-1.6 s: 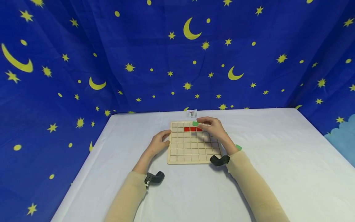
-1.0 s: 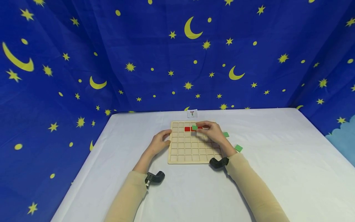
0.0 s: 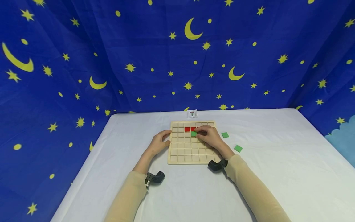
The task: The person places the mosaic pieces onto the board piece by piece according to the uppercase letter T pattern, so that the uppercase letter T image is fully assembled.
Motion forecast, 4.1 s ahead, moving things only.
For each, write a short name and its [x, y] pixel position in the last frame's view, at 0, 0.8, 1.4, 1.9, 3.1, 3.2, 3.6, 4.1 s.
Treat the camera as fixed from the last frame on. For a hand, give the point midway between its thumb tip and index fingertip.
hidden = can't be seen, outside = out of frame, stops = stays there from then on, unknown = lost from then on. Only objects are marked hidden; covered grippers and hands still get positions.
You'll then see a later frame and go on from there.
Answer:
right hand: [194, 133] [194, 133] [194, 133] [198, 122] [240, 134] [240, 136] [238, 142] [238, 145]

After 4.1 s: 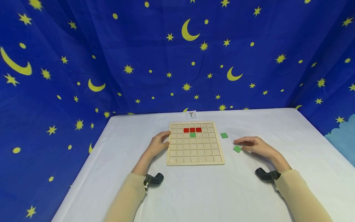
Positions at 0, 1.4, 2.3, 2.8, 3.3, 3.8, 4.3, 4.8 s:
green square mosaic tile: [237, 149] [235, 148] [238, 128] [224, 123] [205, 127] [198, 131] [193, 135] [192, 139]
right hand: [236, 146] [236, 145] [238, 126] [224, 123] [206, 126] [198, 130] [194, 135] [193, 138]

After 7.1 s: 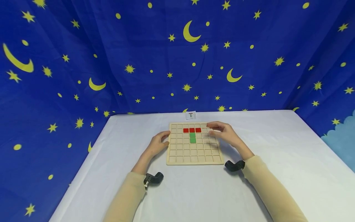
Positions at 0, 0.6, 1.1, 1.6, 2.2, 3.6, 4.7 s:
green square mosaic tile: [224, 136] [224, 136] [224, 136] [224, 136] [225, 132] [197, 136] [194, 145]
right hand: [207, 128] [224, 129] [224, 133] [224, 135] [226, 131] [198, 136] [194, 145]

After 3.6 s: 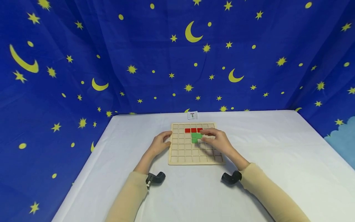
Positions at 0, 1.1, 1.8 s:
green square mosaic tile: [199, 136] [195, 145] [195, 146]
right hand: [200, 136] [195, 145] [195, 145]

